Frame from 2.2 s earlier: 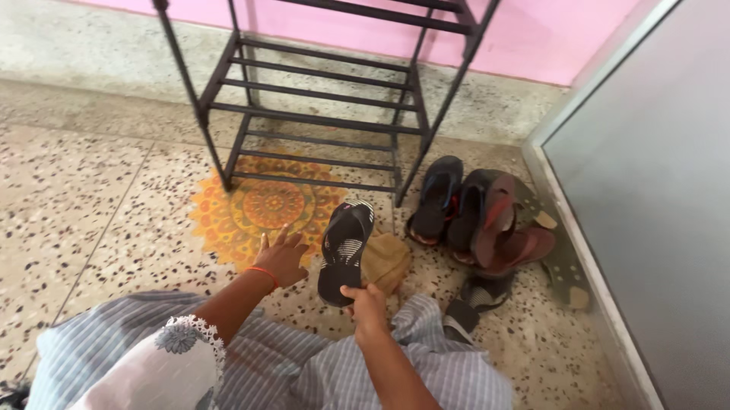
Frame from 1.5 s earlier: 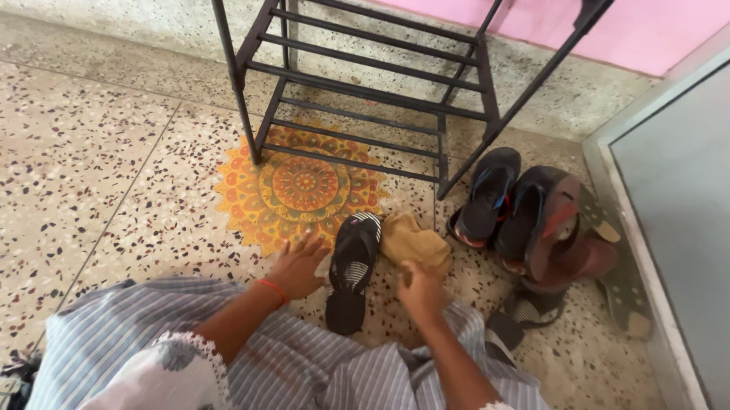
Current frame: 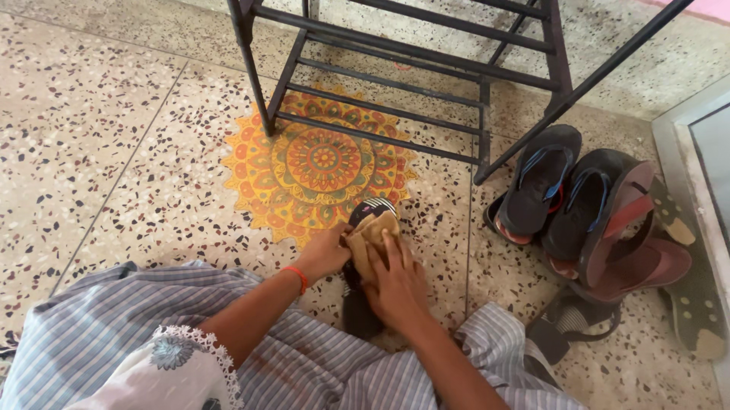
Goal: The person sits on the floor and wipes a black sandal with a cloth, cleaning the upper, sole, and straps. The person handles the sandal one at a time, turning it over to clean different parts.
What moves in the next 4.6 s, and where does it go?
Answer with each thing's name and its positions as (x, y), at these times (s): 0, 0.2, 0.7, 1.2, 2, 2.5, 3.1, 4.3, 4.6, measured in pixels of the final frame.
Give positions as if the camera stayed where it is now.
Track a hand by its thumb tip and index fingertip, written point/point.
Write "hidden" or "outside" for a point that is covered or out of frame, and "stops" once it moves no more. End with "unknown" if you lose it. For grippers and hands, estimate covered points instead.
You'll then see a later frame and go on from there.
black flip-flop with white stripes: (367, 269) (375, 267) (371, 269) (376, 265) (378, 257) (380, 257) (380, 259) (386, 251) (384, 253)
tan cloth: (371, 241) (385, 240) (367, 264) (369, 287) (385, 251) (378, 283) (383, 272) (382, 293) (389, 255)
left hand: (347, 249)/(352, 230) (360, 260)/(363, 234) (355, 256)/(366, 235) (359, 252)/(358, 232) (358, 250)/(362, 231) (358, 251)/(361, 231) (360, 251)/(361, 232) (360, 261)/(373, 225) (361, 259)/(375, 224)
right hand: (367, 285)/(372, 243) (395, 274)/(386, 245) (382, 278)/(373, 250) (394, 309)/(374, 293) (401, 278)/(390, 259) (399, 301)/(389, 290) (407, 292)/(391, 279) (410, 303)/(393, 300) (409, 283)/(390, 260)

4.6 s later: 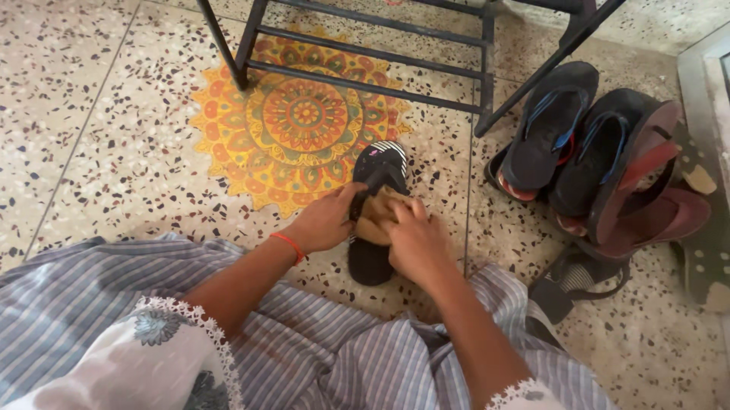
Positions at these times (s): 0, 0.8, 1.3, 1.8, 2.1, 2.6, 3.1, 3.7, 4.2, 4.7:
tan cloth: (379, 216) (371, 229) (377, 217) (380, 214) (367, 258) (368, 230) (371, 221) (371, 216) (365, 272) (378, 205)
right hand: (403, 245)/(382, 222) (388, 254)/(369, 233) (396, 249)/(379, 227) (402, 243)/(383, 221) (383, 266)/(373, 263) (390, 251)/(374, 235) (391, 249)/(374, 221) (392, 246)/(374, 219) (394, 276)/(366, 257) (387, 225)/(378, 200)

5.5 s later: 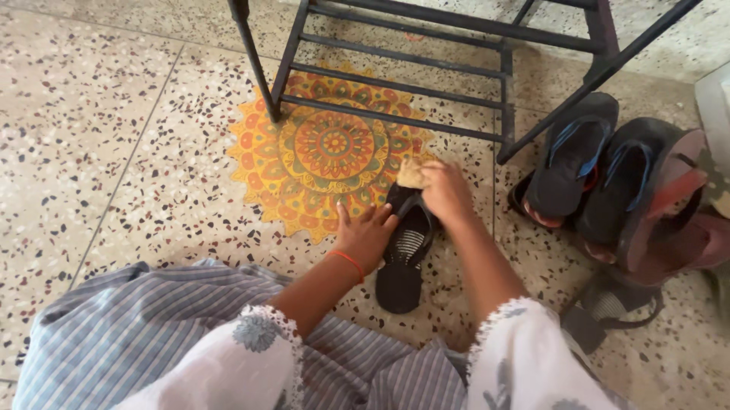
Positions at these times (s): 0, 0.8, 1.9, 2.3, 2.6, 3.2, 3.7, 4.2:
tan cloth: (415, 173) (443, 236) (406, 222) (408, 227) (406, 232) (392, 194) (419, 183) (441, 247)
left hand: (378, 240)/(394, 215) (377, 235)/(389, 212) (369, 247)/(384, 208) (379, 253)/(390, 199) (380, 250)/(393, 197) (378, 236)/(389, 205) stops
right hand: (432, 184)/(417, 168) (460, 254)/(449, 231) (412, 242)/(406, 219) (421, 244)/(411, 222) (410, 242)/(403, 224) (417, 194)/(391, 190) (439, 202)/(427, 182) (441, 239)/(436, 221)

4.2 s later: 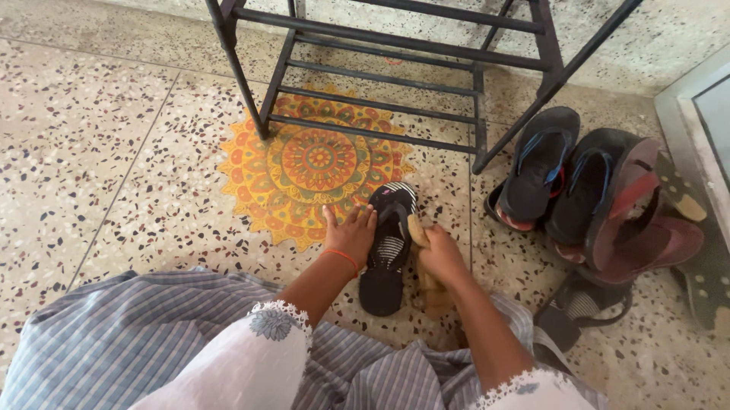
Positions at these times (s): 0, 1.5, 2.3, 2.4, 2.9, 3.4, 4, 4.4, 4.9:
tan cloth: (427, 256) (361, 197) (350, 218) (350, 193) (404, 237) (395, 263) (379, 301) (393, 254) (367, 287)
left hand: (357, 241)/(372, 211) (366, 208)/(387, 182) (341, 231)/(347, 204) (345, 210)/(345, 180) (381, 218)/(375, 206) (388, 233)/(381, 214) (386, 235)/(376, 219) (385, 233)/(373, 219) (386, 242)/(389, 223)
right hand: (425, 248)/(420, 231) (377, 277)/(376, 241) (370, 275)/(372, 243) (368, 259)/(377, 226) (408, 267)/(411, 246) (382, 264)/(385, 227) (402, 306)/(382, 295) (396, 265)/(385, 240) (381, 302)/(358, 282)

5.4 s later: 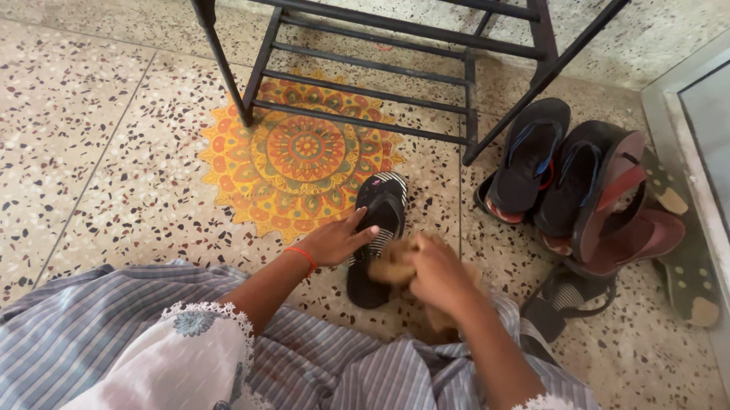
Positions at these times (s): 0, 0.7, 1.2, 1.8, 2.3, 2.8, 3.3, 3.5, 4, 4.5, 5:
tan cloth: (399, 266) (375, 248) (369, 282) (434, 251) (400, 230) (410, 241) (384, 187) (383, 179) (415, 233) (395, 283) (410, 252)
left hand: (374, 230)/(358, 207) (374, 231)/(360, 205) (371, 228)/(358, 204) (373, 232)/(368, 207) (374, 225)/(364, 204) (369, 228)/(364, 203) (365, 254)/(362, 205) (366, 255)/(364, 206) (364, 256)/(366, 209) (364, 252)/(364, 205) (362, 232)/(360, 204)
right hand: (419, 280)/(393, 261) (391, 270)/(379, 254) (399, 287)/(373, 275) (385, 237)/(379, 213) (391, 239)/(382, 222) (411, 241)/(393, 224) (371, 189)/(364, 187) (405, 185)/(382, 172) (418, 228)/(414, 210) (404, 254)/(405, 253) (411, 234)/(419, 213)

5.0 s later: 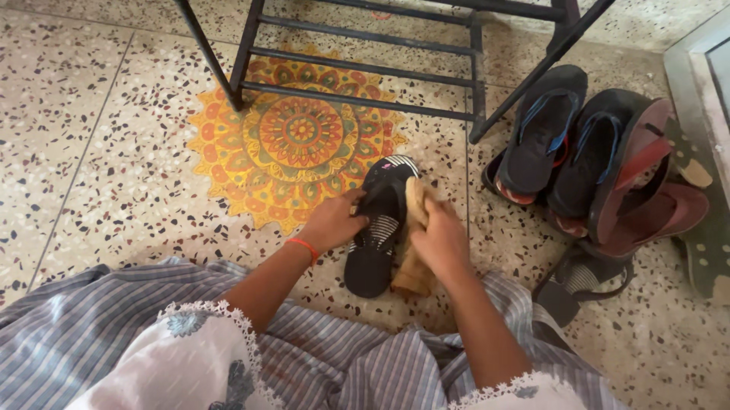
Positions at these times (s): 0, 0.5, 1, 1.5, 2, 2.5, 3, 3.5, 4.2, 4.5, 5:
black flip-flop with white stripes: (379, 227) (383, 225) (382, 226) (381, 223) (382, 219) (380, 209) (390, 248) (391, 232) (357, 184) (362, 221) (378, 229)
tan cloth: (415, 240) (380, 223) (373, 239) (429, 287) (411, 260) (379, 245) (434, 182) (462, 195) (431, 268) (436, 253) (390, 205)
left hand: (364, 221)/(361, 192) (355, 214)/(357, 207) (351, 222)/(358, 208) (351, 222)/(354, 209) (370, 230)/(357, 203) (367, 184)/(384, 215) (390, 217)/(402, 246) (383, 207)/(401, 237) (359, 195)/(381, 198) (369, 241)/(338, 253) (361, 252)/(355, 252)
right hand: (416, 222)/(424, 200) (386, 246)/(382, 219) (390, 260)/(373, 245) (418, 296)/(404, 276) (411, 251)/(403, 220) (386, 250)/(375, 222) (447, 204)/(443, 185) (464, 200)/(467, 177) (441, 244)/(429, 221) (443, 232)/(437, 207) (403, 235)/(397, 203)

